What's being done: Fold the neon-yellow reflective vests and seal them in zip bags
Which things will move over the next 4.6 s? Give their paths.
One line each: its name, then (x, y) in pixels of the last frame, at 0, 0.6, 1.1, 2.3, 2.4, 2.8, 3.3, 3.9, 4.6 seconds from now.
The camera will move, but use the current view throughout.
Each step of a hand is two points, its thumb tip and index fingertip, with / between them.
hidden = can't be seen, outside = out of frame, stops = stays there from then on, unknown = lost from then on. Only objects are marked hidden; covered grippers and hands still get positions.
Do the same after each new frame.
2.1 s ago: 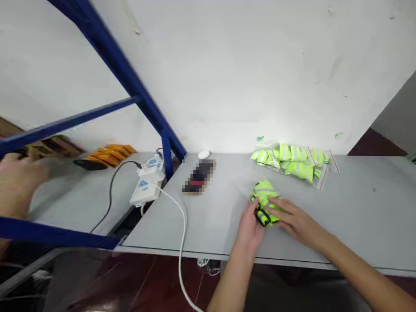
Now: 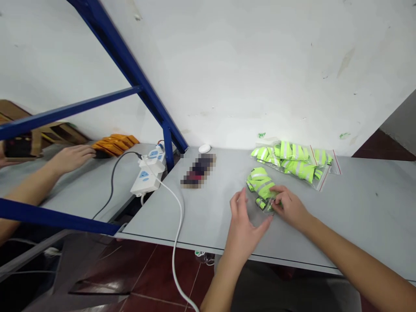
neon-yellow reflective vest in a clear zip bag: (261, 187) (262, 185) (263, 184) (266, 189) (270, 190) (278, 212) (280, 210) (282, 212) (281, 215)
left hand: (270, 217)/(247, 188) (261, 208)/(260, 189) (255, 203)/(258, 199) (254, 191)/(262, 190) (252, 179)/(256, 176) (253, 170)/(254, 172) (291, 185)/(290, 188) (271, 193)/(270, 190) (272, 196)/(272, 192)
right hand: (274, 201)/(275, 204) (274, 197)/(268, 193) (276, 201)/(267, 192) (283, 198)/(282, 194) (288, 191)/(288, 187) (292, 177)/(292, 184) (293, 184)/(292, 187) (305, 191)/(302, 192) (294, 200)/(295, 197)

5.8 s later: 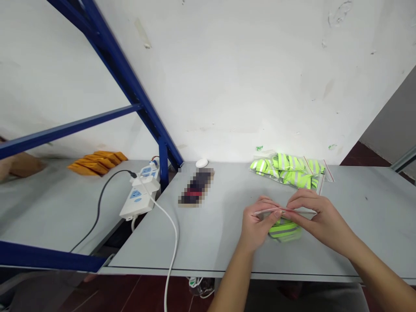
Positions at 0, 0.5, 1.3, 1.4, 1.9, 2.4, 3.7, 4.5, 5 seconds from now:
neon-yellow reflective vest in a clear zip bag: (285, 227) (287, 224) (285, 226) (285, 225) (284, 226) (277, 227) (292, 212) (291, 211) (271, 163)
left hand: (282, 210)/(284, 212) (269, 205)/(269, 205) (269, 207)/(268, 204) (268, 206)/(268, 204) (268, 208)/(269, 208) (265, 208)/(263, 213) (293, 217)/(284, 198) (279, 223)/(289, 199) (269, 170)/(268, 156)
right hand: (284, 214)/(286, 216) (292, 207)/(293, 211) (286, 205)/(287, 213) (285, 205)/(287, 212) (279, 207)/(280, 215) (275, 206)/(278, 214) (295, 218)/(290, 198) (296, 220)/(294, 196) (272, 167)/(273, 154)

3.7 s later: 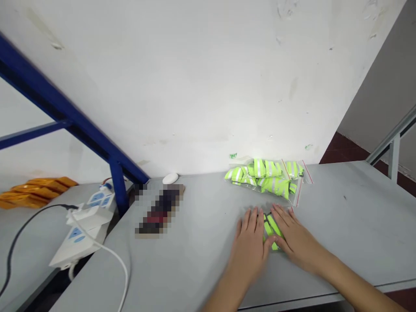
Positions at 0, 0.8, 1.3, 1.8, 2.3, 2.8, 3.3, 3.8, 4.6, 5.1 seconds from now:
neon-yellow reflective vest in a clear zip bag: (271, 229) (269, 229) (248, 172) (243, 172) (246, 170) stops
left hand: (272, 236)/(263, 212) (256, 247)/(265, 216) (246, 181)/(244, 165) (241, 190)/(233, 172) (270, 228)/(274, 215) (270, 230)/(273, 214) (272, 231)/(265, 204) (269, 226)/(268, 212) (239, 221)/(224, 204) (270, 208)/(275, 210)
right hand: (274, 237)/(269, 212) (276, 239)/(272, 211) (249, 178)/(250, 162) (248, 177)/(249, 161) (289, 223)/(281, 216) (291, 207)/(287, 208) (278, 236)/(268, 214) (278, 235)/(269, 213) (287, 225)/(281, 223) (310, 207)/(309, 218)

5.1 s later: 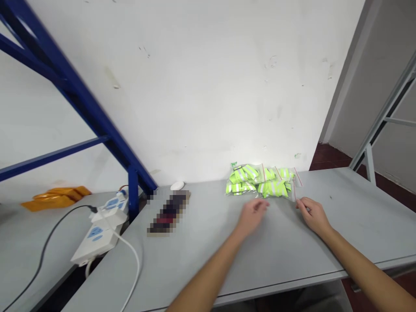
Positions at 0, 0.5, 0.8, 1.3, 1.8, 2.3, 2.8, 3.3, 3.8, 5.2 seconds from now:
neon-yellow reflective vest in a clear zip bag: (245, 174) (247, 174) (247, 176) (246, 209) (245, 221) (253, 219) (249, 217) (249, 217) (242, 220) (237, 219)
left hand: (265, 202)/(269, 206) (246, 184)/(241, 172) (240, 184)/(244, 177) (242, 216)/(241, 195) (246, 231)/(248, 205) (251, 217)/(250, 201) (260, 220)/(261, 205) (265, 225)/(259, 206) (267, 227)/(255, 227) (260, 224)/(258, 228)
right hand: (298, 202)/(299, 212) (280, 221)/(275, 214) (273, 220)/(265, 210) (259, 221)/(251, 212) (253, 236)/(246, 206) (257, 237)/(251, 208) (266, 222)/(261, 203) (267, 213)/(271, 221) (258, 217)/(267, 224) (260, 219)/(267, 225)

